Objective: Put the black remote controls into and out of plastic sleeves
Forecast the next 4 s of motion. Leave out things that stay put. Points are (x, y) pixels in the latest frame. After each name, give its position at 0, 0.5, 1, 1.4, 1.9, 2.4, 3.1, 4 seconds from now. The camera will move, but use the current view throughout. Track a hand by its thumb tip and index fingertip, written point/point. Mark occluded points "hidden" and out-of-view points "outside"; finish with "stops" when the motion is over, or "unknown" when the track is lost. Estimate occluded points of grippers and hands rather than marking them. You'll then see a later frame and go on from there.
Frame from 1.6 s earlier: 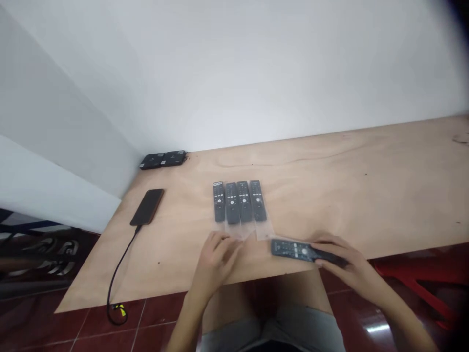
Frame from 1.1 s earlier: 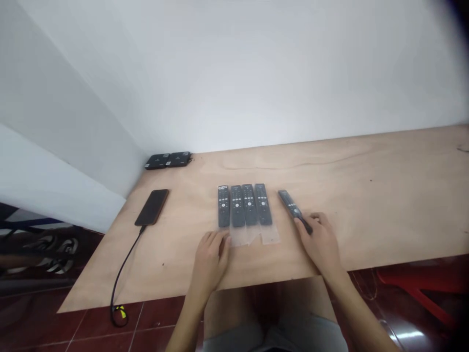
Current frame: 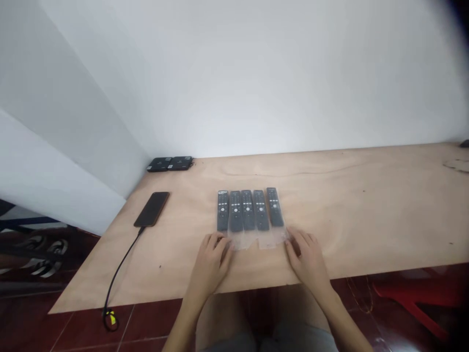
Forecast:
left hand: (230, 247)/(233, 244) (229, 246)/(232, 243) (230, 247)/(235, 237) (234, 252)/(238, 249) (241, 261)/(247, 242) (247, 270)/(254, 248) (249, 277)/(252, 248) (247, 275)/(252, 250)
right hand: (288, 241)/(285, 232) (296, 243)/(288, 236) (285, 245)/(278, 236) (276, 251)/(269, 236) (265, 259)/(258, 239) (262, 260)/(255, 244) stops

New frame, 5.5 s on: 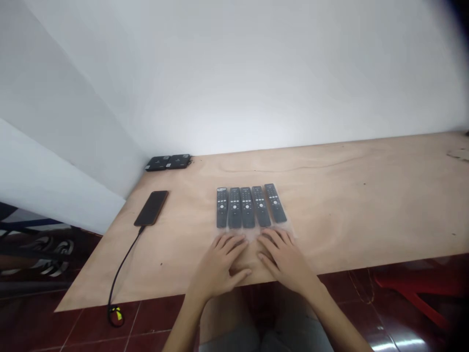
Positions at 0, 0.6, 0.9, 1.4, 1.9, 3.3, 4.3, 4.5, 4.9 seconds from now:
black remote control: (221, 207) (221, 207) (221, 207) (221, 207) (222, 206) (238, 259) (243, 258) stops
clear plastic sleeve: (221, 213) (221, 213) (221, 213) (221, 213) (222, 213) (248, 257) (253, 255) (251, 256) (247, 259)
left hand: (248, 269)/(251, 244) (248, 268)/(250, 246) (248, 267)/(249, 247) (239, 258)/(243, 241) (209, 221)/(226, 212) (231, 266)/(237, 252) (235, 267)/(241, 255) (236, 267)/(241, 255) (237, 270)/(242, 257)
right hand: (262, 254)/(257, 240) (262, 254)/(256, 239) (262, 253)/(256, 239) (262, 253)/(256, 239) (262, 253)/(257, 239) (271, 259)/(271, 260) (281, 247)/(273, 260) (275, 249)/(270, 256) (262, 255)/(262, 259)

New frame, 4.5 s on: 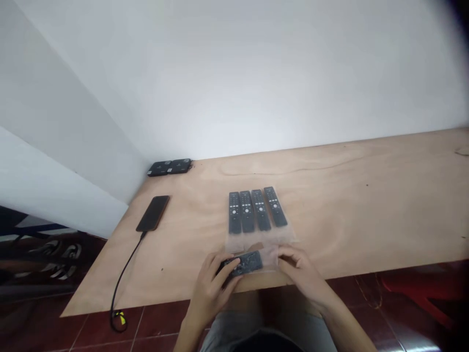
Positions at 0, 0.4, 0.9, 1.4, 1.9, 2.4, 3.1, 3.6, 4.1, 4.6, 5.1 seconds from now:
black remote control: (241, 264) (241, 266) (243, 266) (247, 263) (268, 260) (269, 270) (215, 246) (217, 231) (219, 217) stops
black remote control: (234, 212) (234, 212) (234, 212) (234, 212) (234, 212) (234, 212) (234, 212) (234, 212) (234, 212) (236, 212) (246, 252)
clear plastic sleeve: (251, 261) (246, 264) (245, 265) (242, 265) (206, 258) (206, 259) (181, 245) (194, 227) (196, 223) stops
clear plastic sleeve: (234, 219) (234, 219) (234, 219) (234, 219) (234, 219) (234, 219) (234, 219) (234, 219) (234, 219) (236, 216) (247, 259)
left hand: (236, 272)/(241, 260) (237, 275)/(241, 262) (236, 276)/(239, 259) (215, 261)/(219, 254) (179, 248)/(181, 243) (199, 255)/(203, 251) (191, 266)/(193, 261) (198, 246)/(201, 239) (202, 249)/(204, 244) (203, 243)/(205, 239) (203, 248)/(208, 244)
right hand: (275, 254)/(270, 261) (262, 260)/(262, 264) (261, 260)/(263, 265) (274, 255)/(274, 256) (289, 256)/(283, 247) (290, 269)/(283, 257) (227, 262)/(223, 251) (224, 252)/(218, 247) (224, 236)/(220, 234) (231, 237)/(229, 228) (252, 286)/(247, 278)

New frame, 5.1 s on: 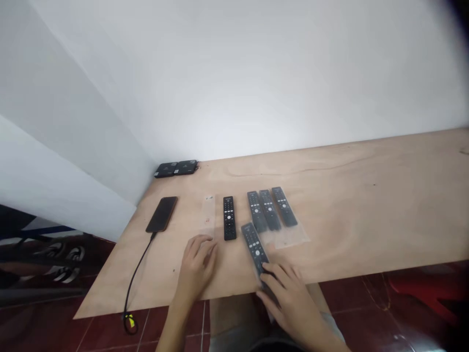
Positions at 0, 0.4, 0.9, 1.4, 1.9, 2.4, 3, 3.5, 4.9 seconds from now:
black remote control: (257, 252) (266, 273) (253, 265) (256, 267) (257, 267) (258, 271) (250, 271) (254, 273) (256, 273)
clear plastic sleeve: (259, 259) (273, 273) (266, 261) (268, 264) (266, 265) (265, 270) (259, 267) (265, 270) (254, 275)
left hand: (214, 249)/(219, 244) (265, 288)/(269, 263) (243, 275)/(248, 257) (243, 276)/(250, 260) (243, 277)/(251, 263) (241, 280)/(246, 266) (239, 283)/(245, 261) (239, 284)/(252, 265) (229, 284)/(241, 264)
right hand: (265, 286)/(259, 279) (300, 287)/(283, 287) (296, 260)/(291, 257) (297, 255)/(288, 257) (279, 263)/(279, 276) (284, 265)/(282, 270) (285, 259)/(285, 259) (290, 253)/(284, 260) (286, 265)/(284, 267)

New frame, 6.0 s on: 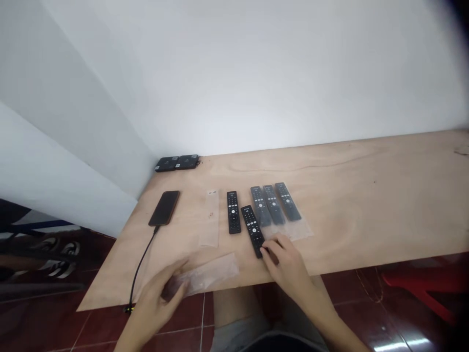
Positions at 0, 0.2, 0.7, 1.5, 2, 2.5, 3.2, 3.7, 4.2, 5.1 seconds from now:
black remote control: (254, 231) (252, 225) (248, 209) stops
black remote control: (260, 206) (260, 206) (260, 206) (260, 206) (260, 206) (260, 206) (260, 206) (260, 206) (259, 204) (295, 259)
clear plastic sleeve: (207, 274) (213, 275) (231, 271) (245, 271) (247, 247) (216, 230) (205, 218) (205, 220) (209, 216) (209, 216)
clear plastic sleeve: (262, 213) (262, 213) (262, 213) (262, 213) (262, 213) (262, 213) (262, 213) (262, 213) (261, 209) (303, 265)
left hand: (185, 280)/(186, 261) (193, 279)/(195, 259) (216, 272)/(221, 253) (216, 263)/(217, 259) (237, 244)/(224, 229) (217, 224)/(206, 212) (216, 201)/(211, 190) (219, 199)/(213, 188) (244, 240)/(250, 233) (293, 266)/(296, 245)
right hand: (265, 248)/(260, 248) (262, 248)/(253, 241) (252, 243)/(244, 239) (264, 271)/(256, 257) (253, 242)/(251, 246) (267, 240)/(262, 249) (277, 237)/(272, 247) (276, 238)/(270, 247) (267, 232)/(262, 219) (328, 277)/(317, 273)

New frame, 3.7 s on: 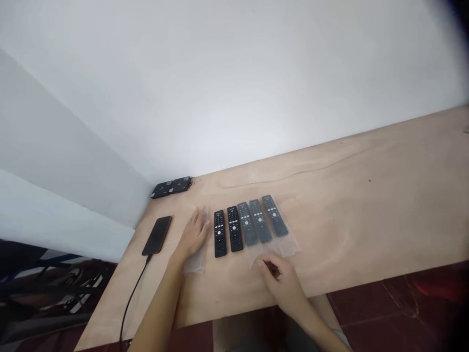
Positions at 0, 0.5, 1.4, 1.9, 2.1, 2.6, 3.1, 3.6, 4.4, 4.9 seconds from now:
black remote control: (247, 224) (245, 223) (283, 281) (257, 277) (251, 277) (247, 280) (249, 284) (295, 253) (250, 230) (244, 226)
clear plastic sleeve: (248, 231) (247, 228) (293, 288) (269, 275) (262, 274) (257, 277) (253, 282) (242, 280) stops
left hand: (207, 221)/(203, 209) (228, 265)/(234, 257) (279, 291)/(280, 266) (253, 284)/(253, 265) (247, 285)/(247, 266) (242, 290)/(241, 272) (243, 293)/(244, 274) (231, 295)/(232, 278) (228, 295)/(232, 279) (227, 290)/(232, 274)
right hand: (259, 260)/(256, 270) (254, 252)/(247, 239) (322, 300)/(310, 296) (316, 286)/(306, 279) (288, 281)/(283, 276) (275, 270)/(272, 278) (266, 279)/(269, 278) (318, 252)/(316, 241) (261, 244)/(256, 242) (252, 256)/(244, 256)

